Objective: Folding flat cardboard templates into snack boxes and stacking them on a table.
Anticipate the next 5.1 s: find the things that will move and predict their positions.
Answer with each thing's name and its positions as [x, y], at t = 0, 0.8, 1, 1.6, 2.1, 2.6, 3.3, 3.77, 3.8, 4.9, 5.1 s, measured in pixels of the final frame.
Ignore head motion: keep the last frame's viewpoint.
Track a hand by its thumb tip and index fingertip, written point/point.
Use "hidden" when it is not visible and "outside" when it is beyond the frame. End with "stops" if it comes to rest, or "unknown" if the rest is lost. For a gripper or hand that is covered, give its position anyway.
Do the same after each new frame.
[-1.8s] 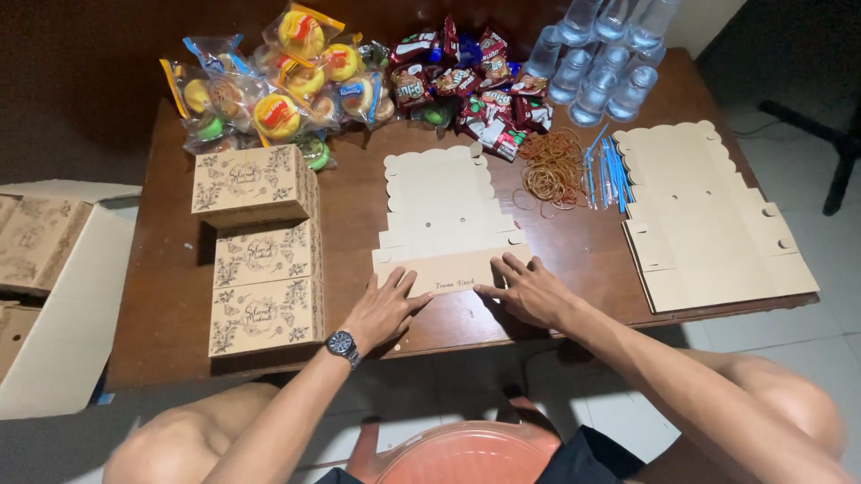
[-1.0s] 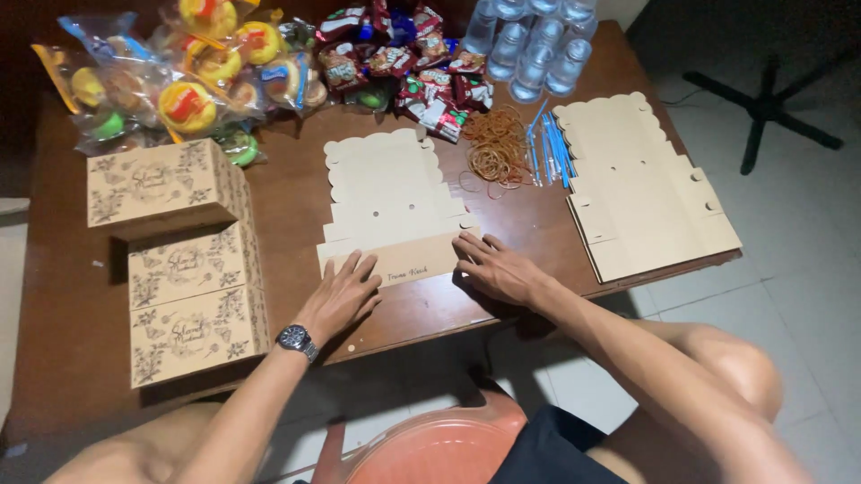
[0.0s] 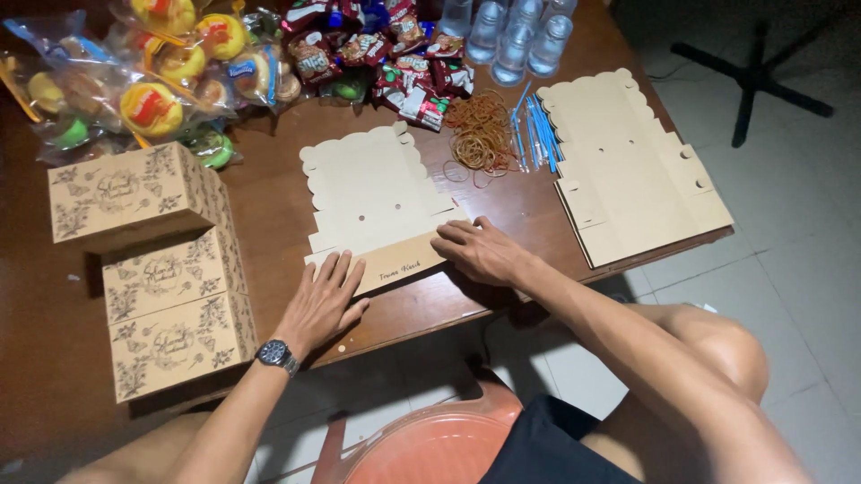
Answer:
left hand: [366, 301]/[364, 264] [324, 266]/[323, 262] [315, 259]/[306, 252] [347, 270]/[363, 248] [361, 290]/[377, 262] [371, 282]/[381, 256] [364, 271]/[370, 262] [367, 273]/[373, 261] [367, 273]/[373, 261] [405, 286]/[394, 254] [389, 287]/[381, 258]
right hand: [454, 258]/[436, 245] [467, 228]/[461, 215] [467, 223]/[469, 206] [452, 228]/[452, 194] [450, 241]/[433, 234] [412, 286]/[380, 263] [433, 270]/[418, 258] [457, 261]/[445, 252] [459, 261]/[448, 252] stops

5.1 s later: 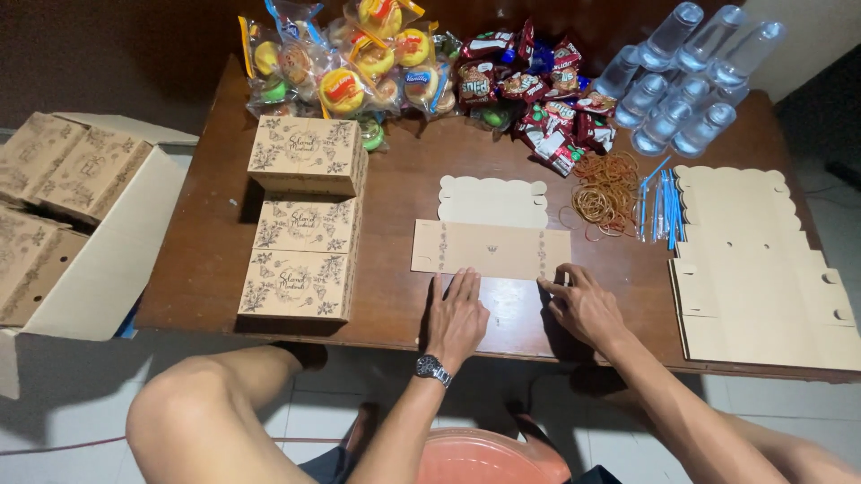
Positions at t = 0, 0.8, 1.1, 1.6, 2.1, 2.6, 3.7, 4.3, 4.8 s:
left hand: [479, 305]/[478, 276] [464, 223]/[489, 170] [463, 218]/[496, 172] [461, 252]/[478, 186] [467, 252]/[473, 206] [464, 224]/[471, 210] [465, 226]/[472, 211] [508, 230]/[514, 200] [489, 221]/[494, 196]
right hand: [553, 306]/[545, 295] [530, 235]/[499, 178] [534, 246]/[498, 176] [533, 261]/[501, 182] [532, 263]/[509, 199] [513, 233]/[473, 197] [529, 261]/[525, 200] [525, 231]/[520, 200] [533, 238]/[525, 191]

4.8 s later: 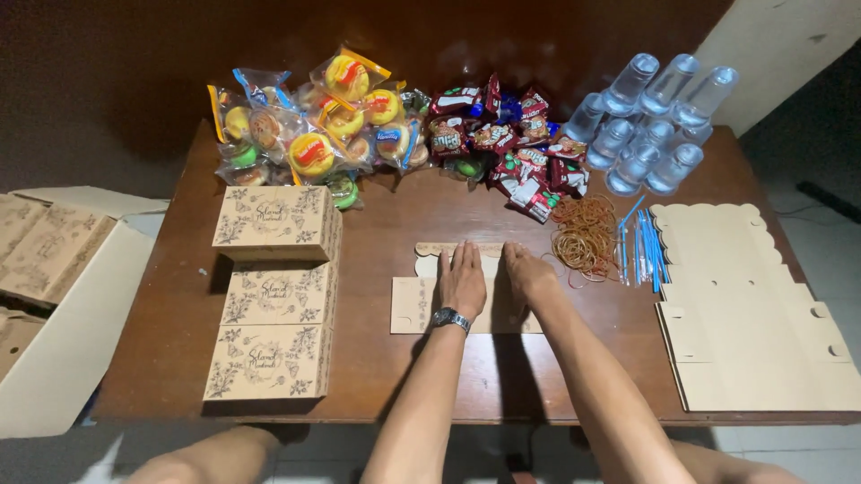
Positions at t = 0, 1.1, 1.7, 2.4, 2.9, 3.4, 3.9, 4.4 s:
scalloped kraft cardboard box template: [468, 289] [464, 291] [470, 292] [472, 279] [479, 289] [480, 322] stops
left hand: [472, 274]/[476, 247] [428, 276]/[435, 247] [459, 281]/[447, 272] [481, 302]/[466, 259] [460, 341]/[481, 332] [470, 384]/[474, 360] [467, 386]/[473, 364] [472, 306]/[468, 278]
right hand: [518, 292]/[506, 243] [477, 248]/[475, 243] [475, 256]/[476, 245] [491, 234]/[479, 230] [495, 228]/[489, 229] [489, 279]/[491, 275] [484, 341]/[481, 334] [480, 339]/[479, 329]

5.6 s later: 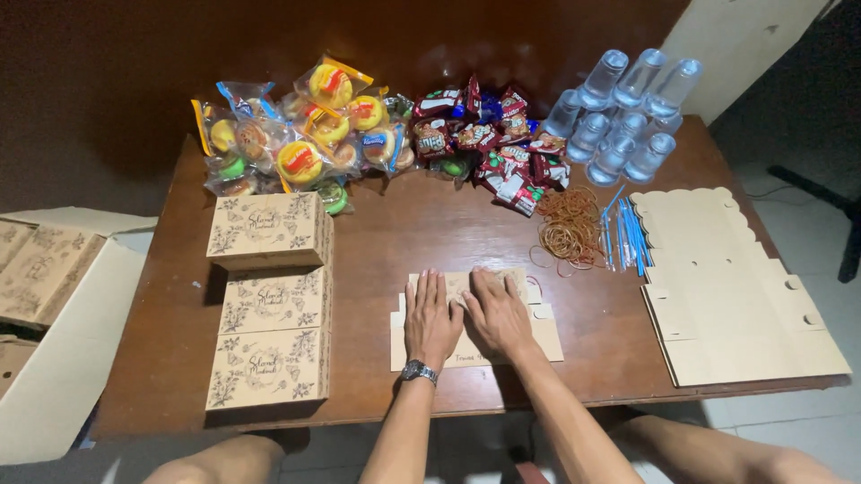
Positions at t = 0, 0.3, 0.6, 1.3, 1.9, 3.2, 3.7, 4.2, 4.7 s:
scalloped kraft cardboard box template: [472, 319] [476, 319] [473, 320] [471, 319] [468, 320] [468, 318] [472, 337] [471, 344] [470, 351]
left hand: [456, 302]/[442, 275] [457, 303]/[443, 276] [491, 295]/[476, 272] [439, 307]/[427, 278] [442, 324]/[432, 335] [487, 394]/[469, 360] [485, 415]/[466, 391] [473, 348]/[468, 325] [455, 337]/[448, 305]
right hand: [461, 294]/[471, 271] [492, 295]/[507, 267] [494, 300]/[505, 271] [491, 297]/[504, 271] [463, 328]/[459, 281] [486, 299]/[452, 263] [483, 381]/[459, 346] [464, 397]/[457, 355] [478, 348]/[471, 339]

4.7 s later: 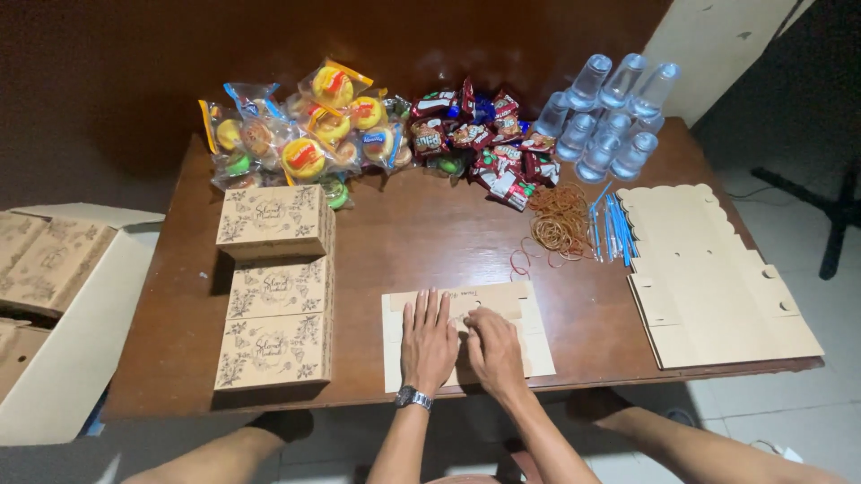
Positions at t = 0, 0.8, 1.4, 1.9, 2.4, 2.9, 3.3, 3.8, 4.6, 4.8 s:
scalloped kraft cardboard box template: [467, 336] [467, 337] [467, 337] [466, 337] [467, 335] [469, 338] [461, 339] [469, 334] [461, 297] [460, 301]
left hand: [453, 324]/[447, 293] [455, 323]/[445, 293] [487, 315]/[478, 289] [442, 319]/[424, 292] [443, 319]/[424, 291] [431, 321]/[424, 310] [409, 360]/[390, 341] [394, 320]/[393, 319] [473, 373]/[486, 351] [477, 388]/[500, 361]
right hand: [475, 332]/[468, 324] [471, 309]/[483, 282] [490, 316]/[495, 285] [486, 313]/[496, 285] [560, 270]/[568, 247] [514, 349]/[522, 324] [504, 341]/[523, 314] [519, 305]/[529, 293] [526, 322]/[530, 313] [539, 338]/[546, 327]

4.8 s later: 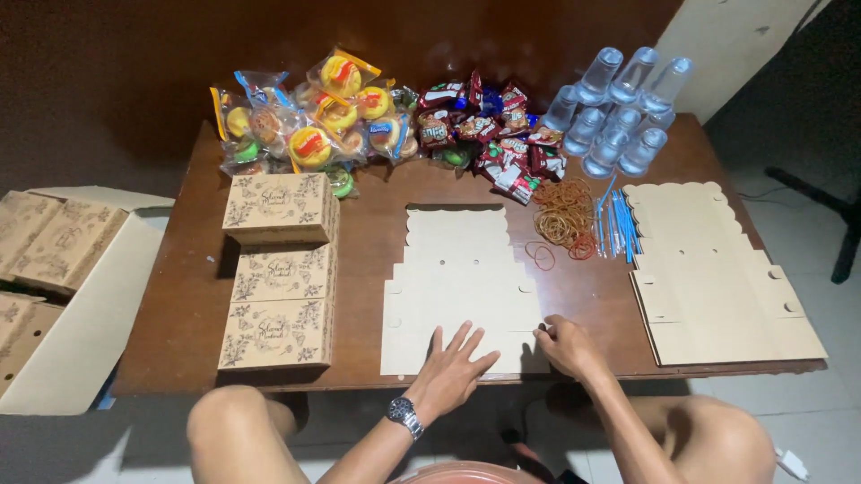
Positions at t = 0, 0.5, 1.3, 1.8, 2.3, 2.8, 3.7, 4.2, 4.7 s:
left hand: [474, 378]/[498, 352] [482, 383]/[506, 353] [481, 381]/[502, 352] [476, 374]/[485, 345] [472, 373]/[464, 353] [475, 375]/[483, 339] [493, 365]/[494, 336] stops
right hand: [537, 331]/[545, 321] [535, 342]/[543, 332] [532, 333]/[533, 334] [535, 329]/[535, 337] [502, 354]/[512, 347] [498, 354]/[503, 333] [507, 352]/[502, 334] [500, 366]/[502, 339] [504, 394]/[503, 364]

